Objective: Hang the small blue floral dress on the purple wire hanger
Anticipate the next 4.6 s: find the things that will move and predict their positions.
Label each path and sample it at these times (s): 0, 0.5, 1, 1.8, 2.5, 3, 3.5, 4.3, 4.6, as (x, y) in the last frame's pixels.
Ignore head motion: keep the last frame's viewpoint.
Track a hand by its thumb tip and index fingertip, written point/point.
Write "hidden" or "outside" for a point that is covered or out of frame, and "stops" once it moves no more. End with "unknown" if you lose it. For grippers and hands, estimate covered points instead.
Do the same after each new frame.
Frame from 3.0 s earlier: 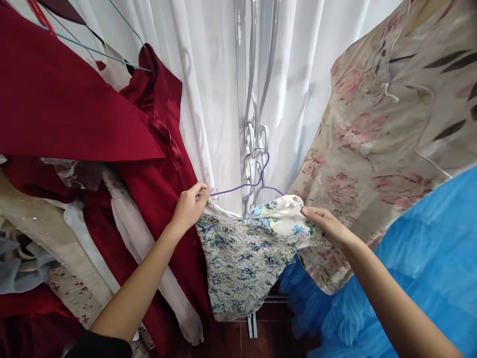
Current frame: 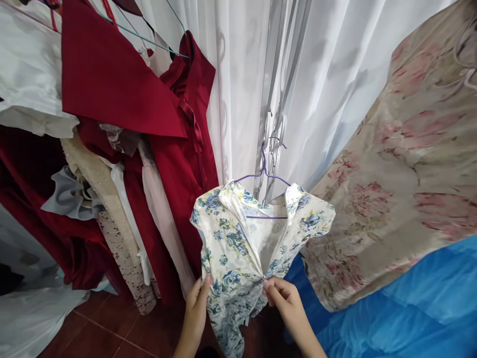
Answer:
small blue floral dress: (244, 266) (252, 260) (241, 263) (261, 250) (266, 241) (271, 236) (257, 254) (253, 324) (264, 337)
left hand: (214, 278)/(218, 275) (229, 278)/(230, 278) unknown
right hand: (265, 279)/(266, 297) (275, 288)/(272, 295) (259, 261)/(259, 277) (259, 274)/(256, 293) (268, 185)/(263, 195) (271, 196)/(270, 207) (257, 242)/(256, 254) (246, 320)/(242, 309) (290, 316)/(285, 310)

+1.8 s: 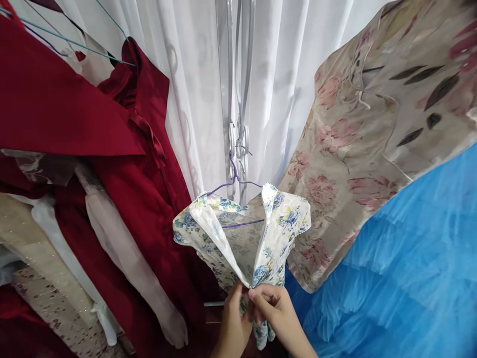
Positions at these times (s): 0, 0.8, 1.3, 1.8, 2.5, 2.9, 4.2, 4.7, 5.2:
small blue floral dress: (246, 261) (249, 250) (254, 246) (244, 266) (253, 349) (266, 356) (235, 263) (246, 277) (233, 279)
left hand: (255, 296)/(254, 285) (241, 274)/(243, 273) (237, 199)/(240, 197) (172, 242)/(170, 249) (258, 313)/(254, 281) outside/(230, 355) (192, 206)/(193, 191) (180, 211)/(182, 207) (167, 224)/(172, 222)
right hand: (249, 288)/(249, 310) (243, 195)/(240, 205) (247, 205)/(248, 216) (241, 255)/(243, 267) (245, 348)/(238, 335) (285, 324)/(280, 318) (293, 216)/(291, 202) unknown

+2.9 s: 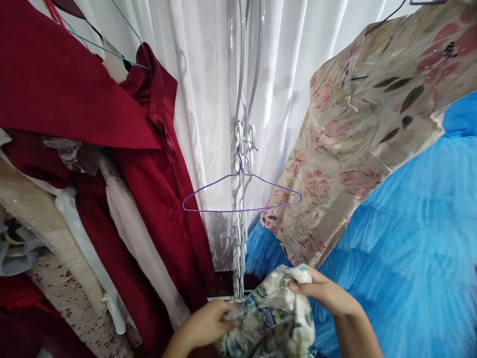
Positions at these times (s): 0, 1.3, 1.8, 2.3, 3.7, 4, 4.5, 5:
small blue floral dress: (272, 318) (243, 244) (253, 257) (242, 256) hidden hidden (239, 247) (242, 265)
left hand: (240, 327)/(240, 325) (204, 195)/(205, 181) (192, 201)/(193, 198) (182, 211)/(185, 211) unknown
right hand: (289, 287)/(284, 285) (292, 204)/(290, 192) unknown

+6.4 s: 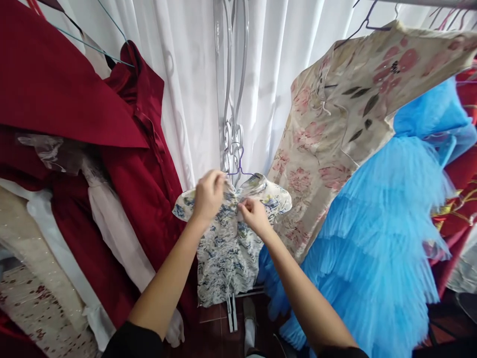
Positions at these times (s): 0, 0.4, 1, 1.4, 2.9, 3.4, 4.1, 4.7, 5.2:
small blue floral dress: (230, 239) (245, 248) (253, 284) (267, 261) (239, 244) (247, 242) (229, 260) (231, 257) (232, 255)
purple wire hanger: (240, 175) (240, 175) (240, 175) (240, 175) (241, 179) (245, 175) (214, 191) (225, 182) (236, 174)
left hand: (223, 178)/(226, 181) (183, 229)/(185, 229) (253, 253)/(256, 259) (242, 280)/(244, 272) (192, 175)/(193, 174) (214, 171)/(215, 177) (211, 183)/(214, 187) unknown
right hand: (240, 205)/(244, 212) (249, 225)/(253, 235) (249, 277)/(243, 269) (276, 239)/(276, 246) (272, 199)/(269, 204) (290, 222)/(276, 224) (310, 309)/(268, 289) (289, 325)/(264, 307) (260, 269)/(257, 277)

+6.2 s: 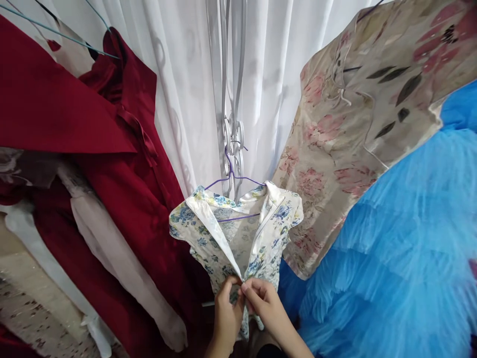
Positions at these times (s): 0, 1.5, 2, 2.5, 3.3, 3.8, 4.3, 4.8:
small blue floral dress: (238, 249) (237, 238) (251, 285) (252, 320) (207, 259) (234, 251) (238, 267) (236, 273)
left hand: (244, 287)/(243, 287) (153, 202)/(157, 208) (234, 254)/(239, 260) (244, 315)/(246, 315) (173, 214)/(173, 213) (195, 206)/(200, 203) (192, 199)/(195, 196) (185, 203)/(186, 191)
right hand: (241, 280)/(241, 297) (234, 247)/(237, 257) (258, 310)/(255, 286) (256, 321)/(268, 321) (245, 223)/(251, 233) (282, 198)/(283, 189) unknown

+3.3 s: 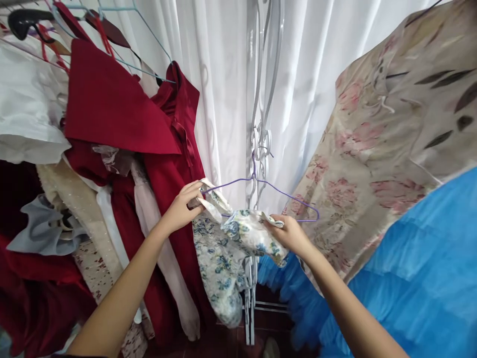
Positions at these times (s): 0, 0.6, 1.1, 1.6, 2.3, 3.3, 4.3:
small blue floral dress: (230, 249) (255, 247) (257, 259) (254, 267) (265, 241) (264, 266) (254, 267)
purple wire hanger: (255, 189) (255, 189) (255, 189) (255, 189) (255, 182) (215, 192) (265, 183)
left hand: (205, 206)/(205, 204) (223, 201)/(228, 199) (221, 194)/(225, 192) (214, 198)/(216, 188) (228, 192)/(232, 194) (222, 185)/(215, 199) unknown
right hand: (267, 222)/(272, 233) (306, 204)/(308, 195) unknown

